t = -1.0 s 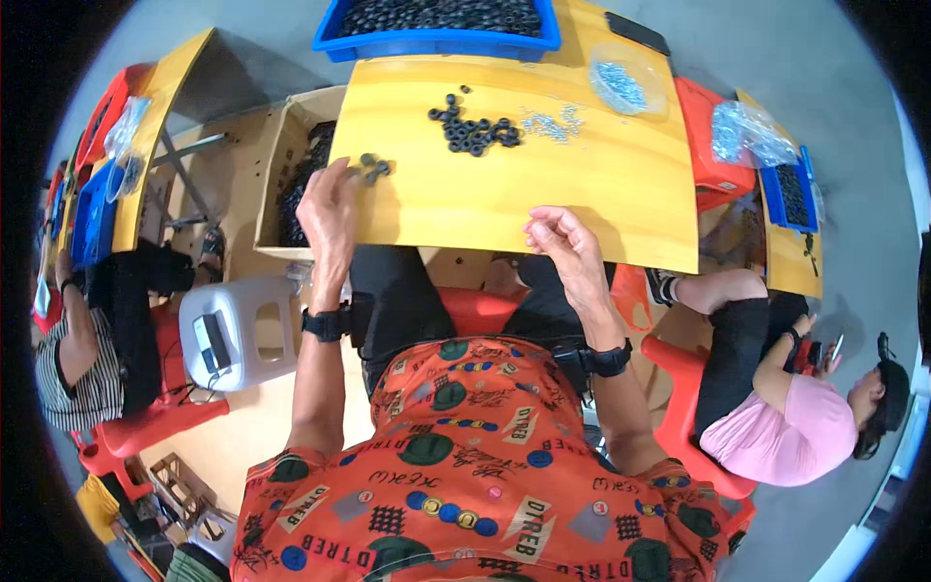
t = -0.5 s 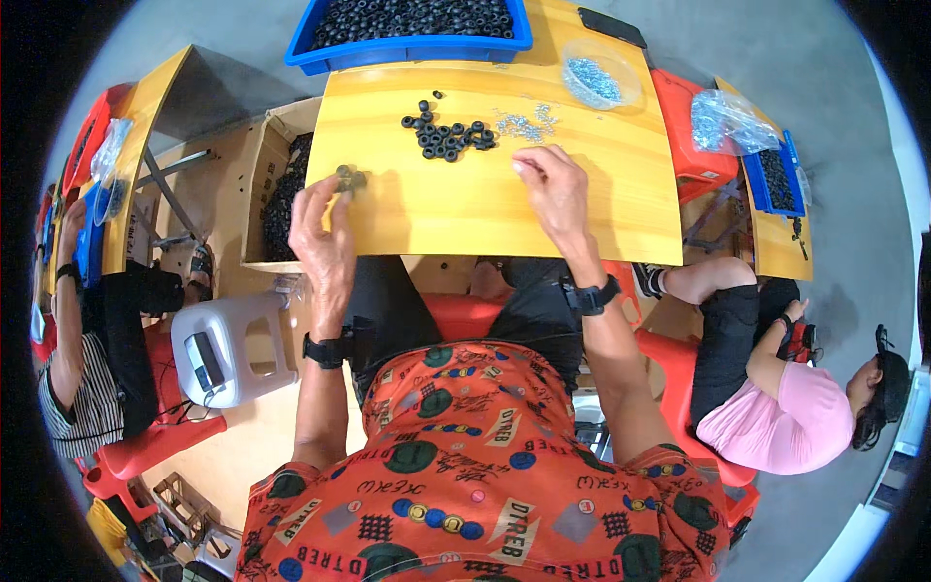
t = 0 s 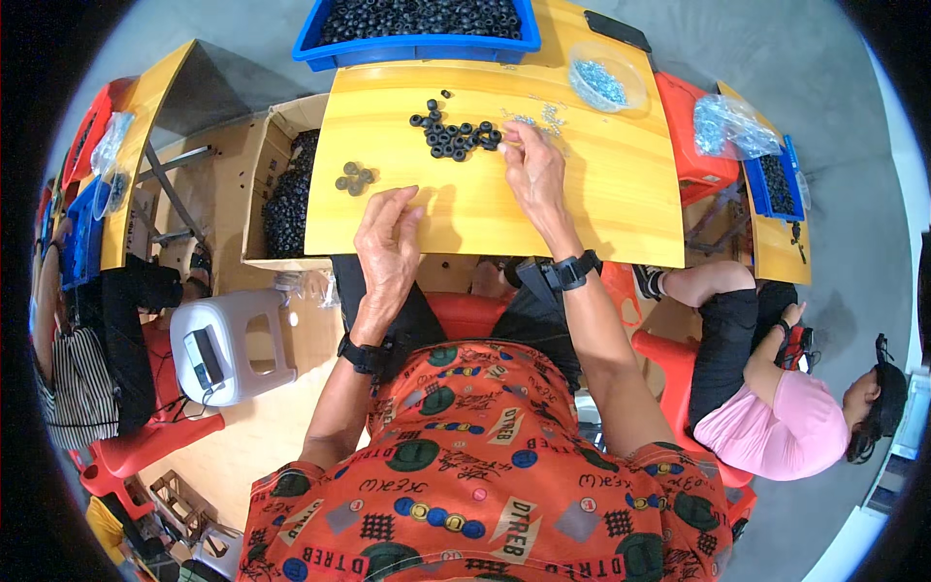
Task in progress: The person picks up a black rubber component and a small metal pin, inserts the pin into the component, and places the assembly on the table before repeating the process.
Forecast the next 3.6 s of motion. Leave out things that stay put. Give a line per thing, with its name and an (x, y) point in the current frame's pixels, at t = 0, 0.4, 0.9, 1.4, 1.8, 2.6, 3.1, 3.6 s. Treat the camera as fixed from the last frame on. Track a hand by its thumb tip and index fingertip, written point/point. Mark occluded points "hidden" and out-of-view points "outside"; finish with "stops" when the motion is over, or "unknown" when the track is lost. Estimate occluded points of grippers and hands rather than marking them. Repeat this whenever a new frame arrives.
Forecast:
black rubber ring component: (496, 137) (491, 135) (468, 210) (459, 214) (441, 190) (453, 209) (457, 220) (456, 206)
left hand: (411, 215)/(411, 195) (415, 217)/(415, 197) (450, 212)/(450, 200) (461, 225)/(461, 213) (441, 204)/(439, 186) (454, 227)/(449, 200) (459, 233)/(457, 211) (455, 223)/(451, 202)
right hand: (503, 151)/(504, 136) (493, 136)/(498, 132) (475, 216)/(475, 199) (473, 234)/(472, 209) (571, 163)/(573, 155) (477, 216)/(476, 211) (465, 219)/(465, 217) (509, 181)/(510, 177)

